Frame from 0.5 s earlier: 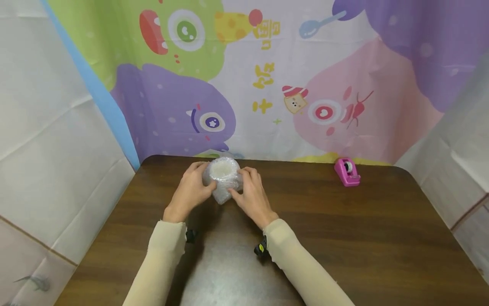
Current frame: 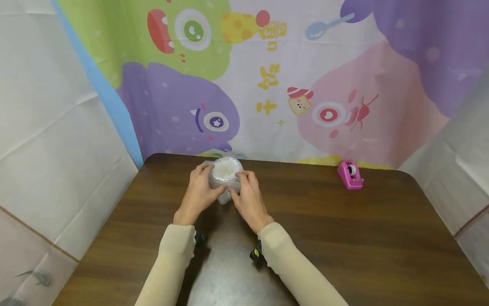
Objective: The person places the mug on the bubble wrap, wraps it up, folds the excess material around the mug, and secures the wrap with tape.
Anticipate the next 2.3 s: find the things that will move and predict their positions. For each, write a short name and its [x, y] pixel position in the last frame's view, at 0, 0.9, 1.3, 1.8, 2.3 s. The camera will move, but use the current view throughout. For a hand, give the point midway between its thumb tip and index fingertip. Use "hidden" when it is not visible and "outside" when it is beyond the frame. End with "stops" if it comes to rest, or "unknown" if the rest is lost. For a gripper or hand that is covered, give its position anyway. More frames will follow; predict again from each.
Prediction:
white mug in bubble wrap: [226, 177] [223, 173] [218, 170] [216, 166] [214, 164]
left hand: [219, 175] [216, 172] [212, 169] [210, 165] [208, 162]
right hand: [231, 180] [229, 174] [225, 170] [223, 167] [221, 164]

